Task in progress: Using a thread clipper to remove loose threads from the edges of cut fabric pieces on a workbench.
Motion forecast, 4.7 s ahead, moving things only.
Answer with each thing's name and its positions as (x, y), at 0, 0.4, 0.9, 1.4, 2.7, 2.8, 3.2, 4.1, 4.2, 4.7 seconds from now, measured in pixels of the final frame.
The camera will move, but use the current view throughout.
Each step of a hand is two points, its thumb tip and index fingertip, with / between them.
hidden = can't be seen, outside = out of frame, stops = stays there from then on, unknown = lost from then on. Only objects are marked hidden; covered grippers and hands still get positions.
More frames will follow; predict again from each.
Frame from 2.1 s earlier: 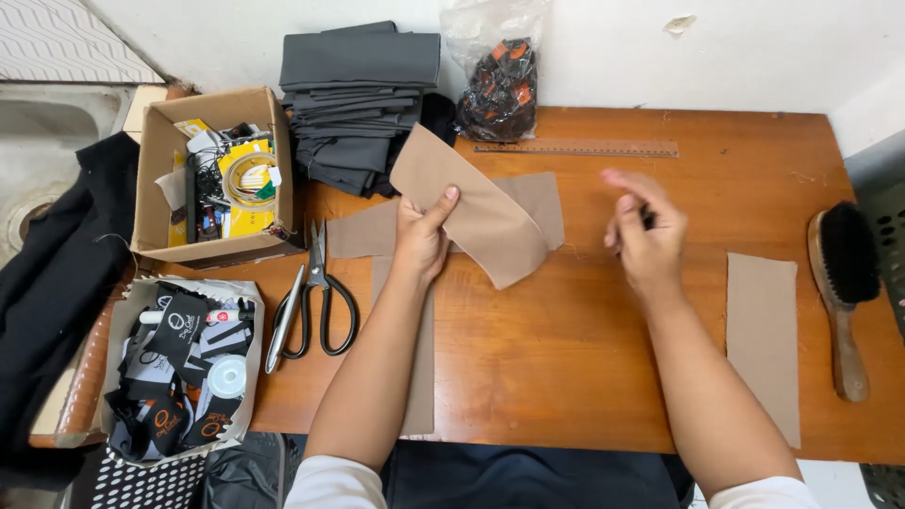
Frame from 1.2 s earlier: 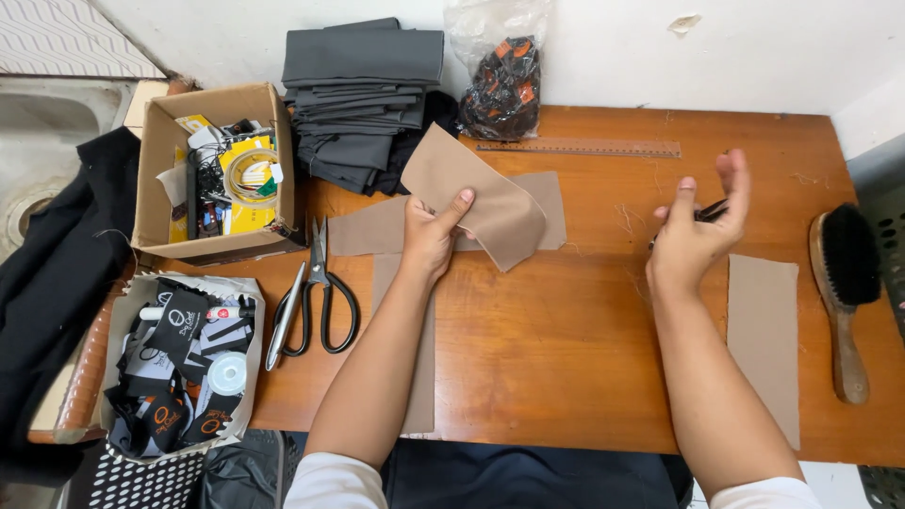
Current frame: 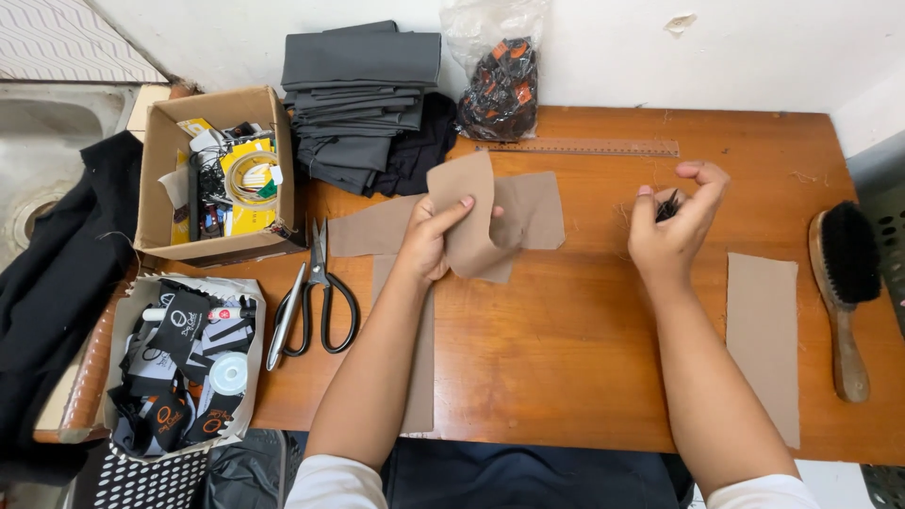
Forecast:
tan fabric piece: (474, 219) (506, 272) (502, 276) (501, 276) (499, 283) stops
black thread clipper: (666, 209) (589, 252) (575, 242) hidden (565, 278) (564, 281) stops
left hand: (479, 194)/(476, 187) (520, 265)/(522, 260) (525, 258)/(530, 244) (525, 262)/(529, 250) stops
right hand: (649, 188)/(679, 177) (570, 236)/(551, 236) (560, 243)/(548, 231) (574, 226)/(566, 243) (556, 256)/(552, 285) (553, 257)/(551, 285) stops

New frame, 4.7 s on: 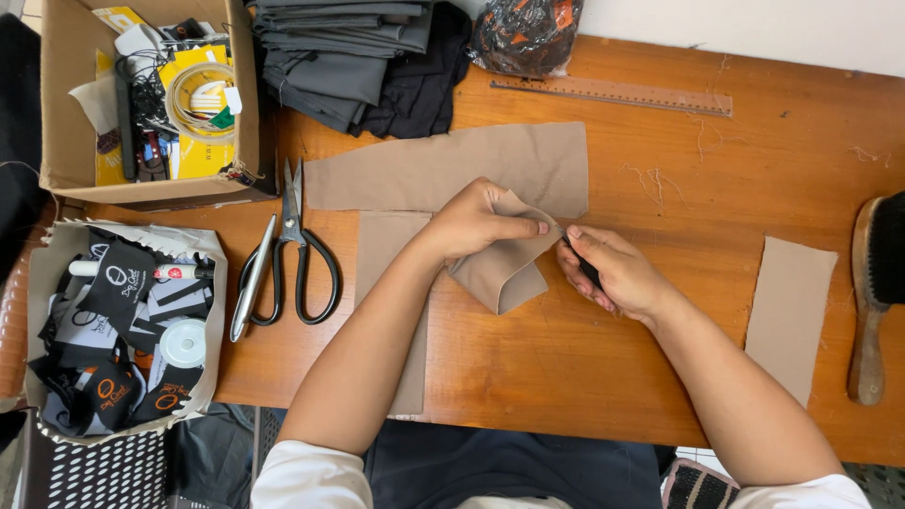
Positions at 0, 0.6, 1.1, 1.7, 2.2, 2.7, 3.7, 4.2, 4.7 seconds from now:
left hand: (547, 233)/(551, 220) (549, 233)/(553, 220) (544, 234)/(545, 221) (544, 237)/(549, 222) (549, 236)/(554, 220) (558, 243)/(562, 225) (555, 241)/(562, 226) (549, 240)/(557, 226) (552, 253)/(557, 240)

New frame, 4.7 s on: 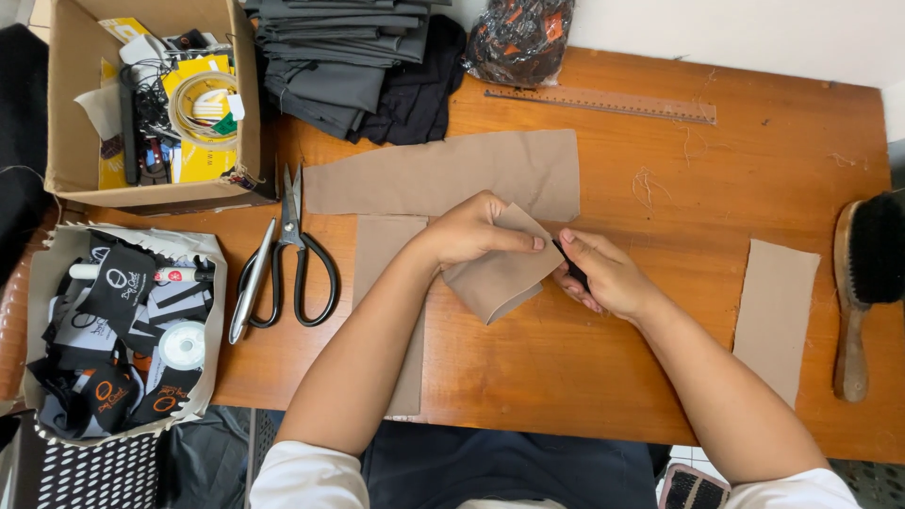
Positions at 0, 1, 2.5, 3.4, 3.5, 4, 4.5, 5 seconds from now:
right hand: (563, 226)/(559, 269) (561, 227)/(548, 266) (568, 223)/(562, 261) (562, 230)/(540, 265) (562, 230)/(539, 265) (561, 227)/(543, 266) (560, 231)/(536, 264) (560, 230)/(543, 267)

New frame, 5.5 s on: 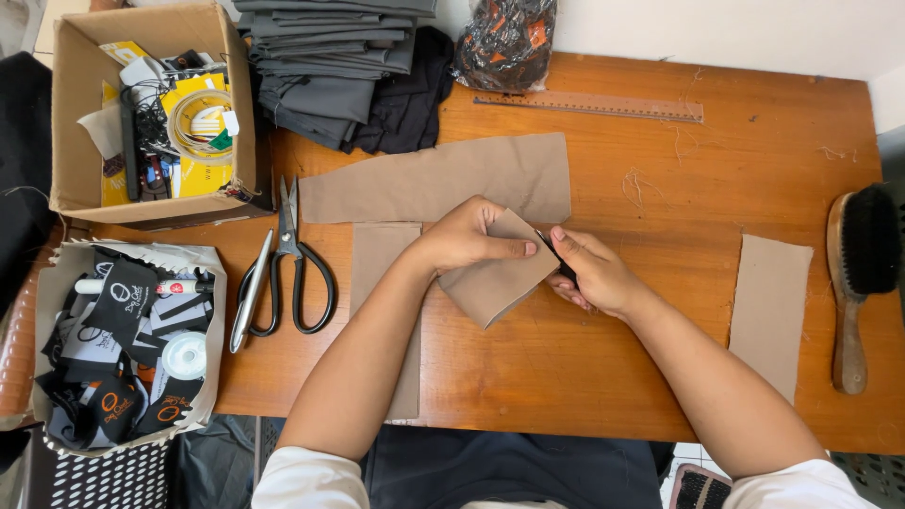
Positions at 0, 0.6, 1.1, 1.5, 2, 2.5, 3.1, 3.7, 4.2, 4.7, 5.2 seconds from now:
black thread clipper: (561, 262) (560, 266) (560, 264) (561, 267) (560, 267) (560, 267) (565, 265) (576, 234) (574, 264) (568, 264) (565, 264)
left hand: (543, 253)/(540, 248) (538, 255)/(537, 248) (542, 254)/(540, 247) (540, 252)/(538, 247) (540, 253)/(538, 247) (539, 254)/(535, 249) (539, 248)/(538, 244) (532, 232)/(535, 223) (539, 234)/(541, 237) (530, 235)/(530, 234) (528, 239)/(529, 238)
right hand: (556, 228)/(537, 262) (553, 231)/(533, 266) (554, 229)/(531, 263) (553, 232)/(529, 265) (554, 229)/(535, 267) (552, 231)/(529, 265) (555, 226)/(550, 266) (545, 246)/(550, 243) (566, 236)/(541, 242) (560, 231)/(531, 246) (563, 232)/(538, 259)

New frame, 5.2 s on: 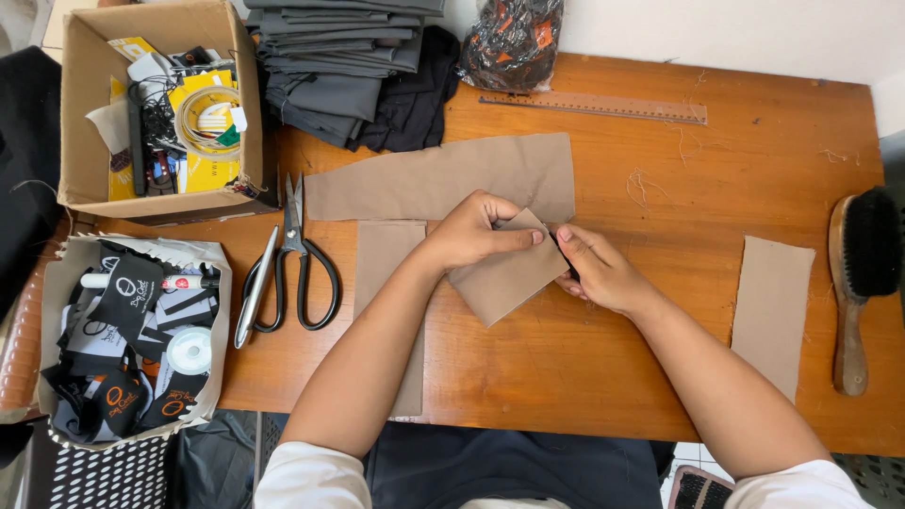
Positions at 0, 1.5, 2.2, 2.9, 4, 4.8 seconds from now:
black thread clipper: (568, 263) (569, 265) (568, 265) (566, 256) (566, 254) (586, 237)
left hand: (532, 237)/(533, 236) (539, 239)/(533, 242) (536, 240)/(535, 241) (544, 237)/(547, 234) (547, 237)/(547, 236) (535, 223)/(540, 218)
right hand: (567, 231)/(542, 257) (566, 229)/(553, 269) (566, 230)/(554, 266) (563, 226)/(543, 257) (565, 223)/(542, 259) (578, 216)/(561, 232)

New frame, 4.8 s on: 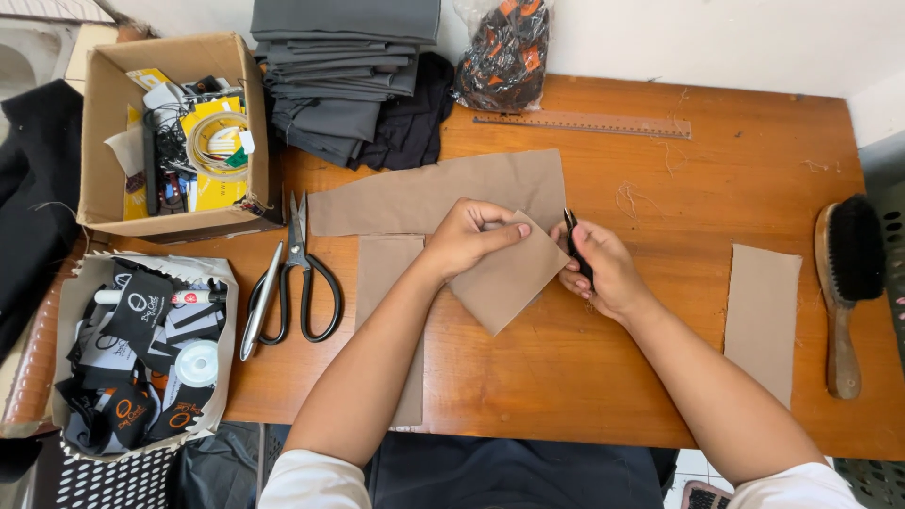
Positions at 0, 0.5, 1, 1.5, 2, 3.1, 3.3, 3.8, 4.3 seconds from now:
tan fabric piece: (508, 273) (519, 263) (525, 253) (521, 252) (517, 226) (513, 198) (534, 202) (561, 271) (567, 305)
black thread clipper: (577, 246) (642, 206) (659, 211) (663, 212) (652, 222) (629, 225) (656, 206) (698, 198) (669, 213)
left hand: (527, 234)/(533, 229) (530, 218)/(534, 215) (527, 194)/(538, 188) (511, 196)/(531, 179) (482, 170)/(494, 144) (481, 177)/(494, 146) (482, 175)/(487, 139) (470, 209)/(546, 231) (578, 298)/(584, 288)
right hand: (569, 226)/(554, 242) (631, 190)/(602, 200) (644, 194)/(635, 167) (638, 202)/(622, 186) (621, 213)/(628, 221) (578, 245)/(620, 248) (598, 218)/(640, 218) (634, 207)/(677, 210) (610, 216)/(650, 225)

